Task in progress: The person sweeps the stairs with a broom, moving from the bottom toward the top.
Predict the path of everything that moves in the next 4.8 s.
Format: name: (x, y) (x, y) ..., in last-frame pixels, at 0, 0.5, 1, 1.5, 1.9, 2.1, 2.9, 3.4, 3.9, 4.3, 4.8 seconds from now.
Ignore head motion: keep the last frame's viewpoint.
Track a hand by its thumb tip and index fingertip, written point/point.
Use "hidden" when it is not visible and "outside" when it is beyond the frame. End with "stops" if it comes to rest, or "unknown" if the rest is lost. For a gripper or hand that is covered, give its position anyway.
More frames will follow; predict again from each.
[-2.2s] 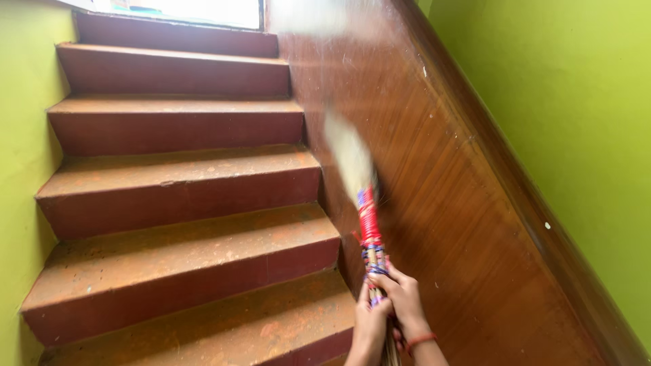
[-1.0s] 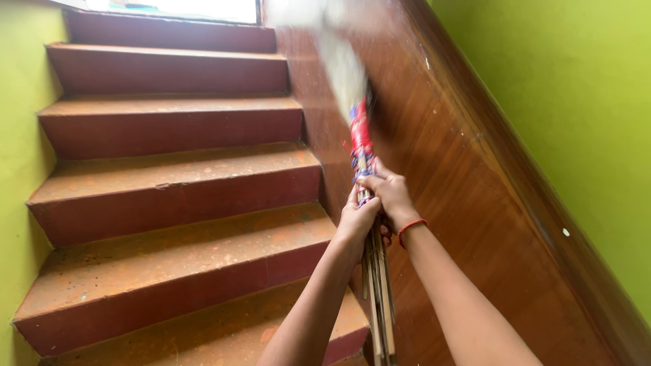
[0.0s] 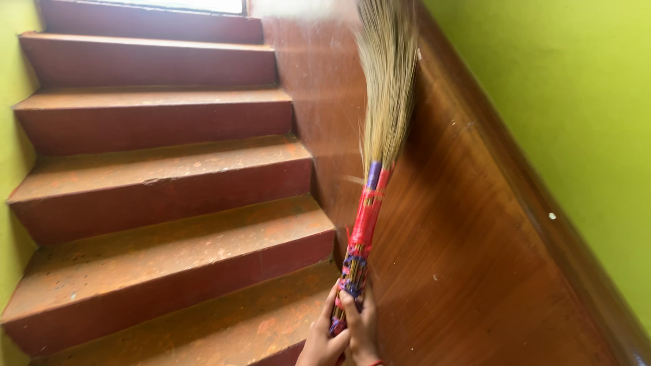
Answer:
grass broom with red-wrapped handle: (364, 224) (324, 258) (292, 302) (155, 359) (206, 322) (201, 337) (125, 343) (316, 293) (297, 317) (224, 345) (253, 318)
left hand: (348, 324)/(335, 278) (332, 296)/(330, 295) (300, 349)/(299, 338) outside outside outside outside outside/(336, 356) outside outside outside
right hand: (345, 287)/(357, 262) (320, 275)/(318, 283) (286, 323)/(288, 326) outside outside outside outside (330, 347)/(325, 346) outside outside outside

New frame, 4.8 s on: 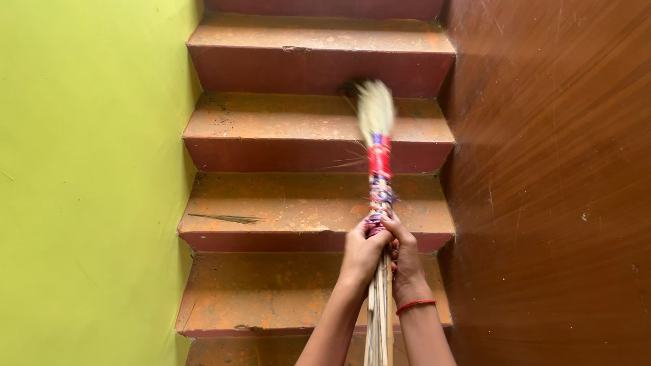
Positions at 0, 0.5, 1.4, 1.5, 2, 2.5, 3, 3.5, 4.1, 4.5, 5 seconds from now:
grass broom with red-wrapped handle: (379, 168) (366, 192) (260, 190) (265, 189) (323, 160) (364, 190) (319, 181) (262, 189) (344, 171) (386, 199) (317, 197)
left hand: (389, 232)/(390, 227) (357, 248)/(360, 246) (266, 251)/(269, 244) (270, 245)/(275, 240) (330, 225)/(335, 222) (357, 240)/(360, 241) (312, 237)/(317, 233) (262, 246)/(269, 242) (327, 241)/(334, 237) (368, 253)/(374, 247) (293, 254)/(302, 250)
right hand: (382, 218)/(374, 210) (348, 230)/(355, 218) (254, 234)/(262, 212) (262, 230)/(275, 208) (327, 207)/(336, 183) (350, 219)/(363, 208) (302, 216)/(313, 203) (247, 229)/(269, 206) (323, 219)/(337, 198) (366, 232)/(380, 218) (292, 234)/(313, 213)

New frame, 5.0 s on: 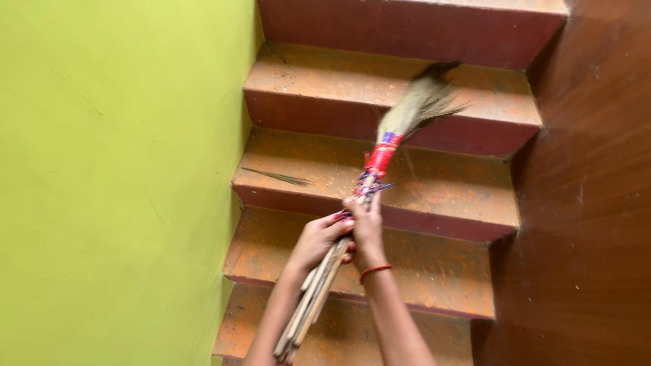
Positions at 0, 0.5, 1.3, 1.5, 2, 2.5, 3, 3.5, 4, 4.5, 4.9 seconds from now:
grass broom with red-wrapped handle: (377, 166) (294, 167) (496, 193) (508, 198) (387, 167) (282, 146) (228, 132) (267, 141) (311, 145) (271, 130) (263, 158)
left hand: (347, 222)/(355, 218) (271, 237)/(280, 233) (453, 249)/(462, 242) (470, 254)/(478, 250) (359, 228)/(366, 223) (280, 222)/(283, 213) (236, 187)/(241, 189) (292, 191)/(297, 194) (314, 201)/(319, 206) (265, 211)/(272, 206) (274, 221)/(281, 223)
right hand: (348, 201)/(370, 182) (269, 217)/(300, 189) (459, 228)/(465, 218) (473, 233)/(475, 226) (359, 207)/(372, 193) (267, 191)/(280, 176) (219, 171)/(236, 140) (270, 179)/(282, 147) (303, 182)/(317, 154) (257, 180)/(266, 171) (262, 204)/(271, 176)

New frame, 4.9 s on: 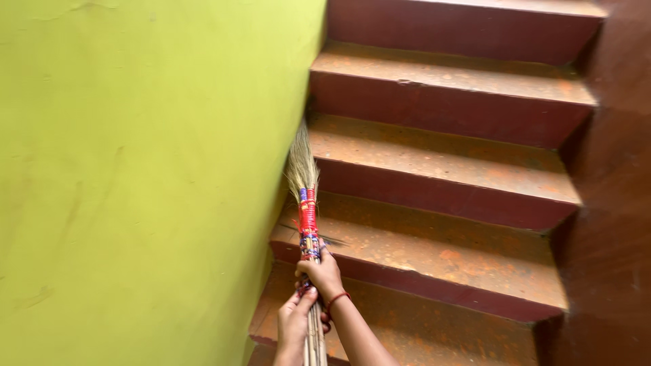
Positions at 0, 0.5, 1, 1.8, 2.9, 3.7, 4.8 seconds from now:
grass broom with red-wrapped handle: (308, 223) (399, 238) (422, 216) (429, 181) (381, 127) (351, 188) (312, 214)
left hand: (312, 289)/(318, 291) (387, 305)/(391, 308) (390, 298)/(396, 298) (384, 218)/(388, 225) (377, 201)/(388, 210) (363, 230)/(372, 239) (320, 263)/(325, 278)
right hand: (302, 269)/(313, 241) (383, 279)/(397, 259) (391, 264)/(416, 239) (399, 197)/(401, 202) (371, 180)/(374, 175) (351, 219)/(353, 218) (299, 235)/(305, 242)

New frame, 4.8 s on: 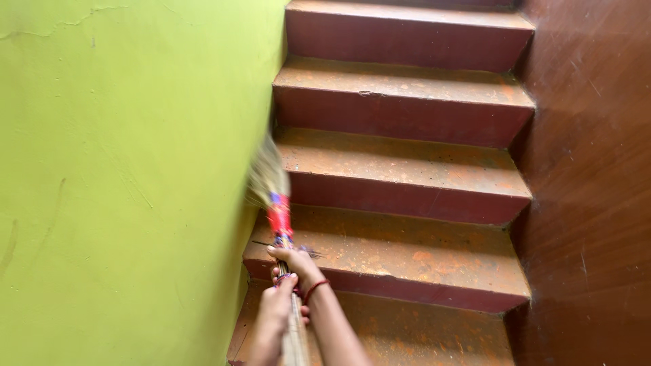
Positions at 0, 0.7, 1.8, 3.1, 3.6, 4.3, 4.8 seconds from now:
grass broom with red-wrapped handle: (281, 226) (371, 246) (348, 225) (571, 281) (421, 255) (444, 240) (327, 238)
left hand: (292, 275)/(299, 290) (358, 302)/(359, 319) (351, 275)/(364, 292) (560, 336)/(571, 365) (449, 321)/(475, 346) (429, 285)/(444, 313) (340, 299)/(369, 312)
right hand: (268, 248)/(276, 255) (353, 269)/(363, 262) (361, 277)/(348, 281) (576, 343)/(545, 338) (461, 320)/(441, 324) (437, 274)/(425, 291) (340, 293)/(340, 289)

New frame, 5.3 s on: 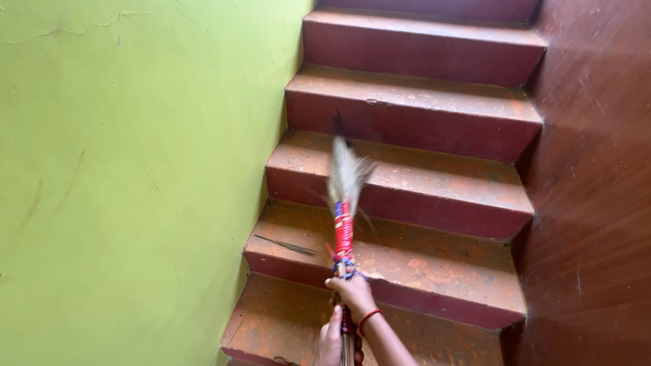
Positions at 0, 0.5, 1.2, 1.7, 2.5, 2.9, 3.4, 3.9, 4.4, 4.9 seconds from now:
grass broom with red-wrapped handle: (344, 240) (319, 262) (395, 248) (278, 244) (291, 187) (286, 185) (337, 212) (293, 173) (329, 205) (261, 194)
left hand: (335, 307)/(357, 326) (340, 311)/(358, 319) (357, 316)/(360, 312) (289, 289)/(304, 295) (297, 229)/(301, 246) (265, 230)/(271, 251) (324, 247)/(331, 271) (247, 160)/(236, 133) (187, 159)/(186, 144) (173, 172)/(174, 161)
right hand: (329, 283)/(337, 283) (326, 313)/(331, 307) (364, 279)/(372, 281) (279, 287)/(299, 259) (287, 215)/(305, 192) (265, 213)/(290, 196) (322, 233)/(338, 216) (278, 195)/(292, 182) (331, 222)/(333, 216) (256, 219)/(264, 212)

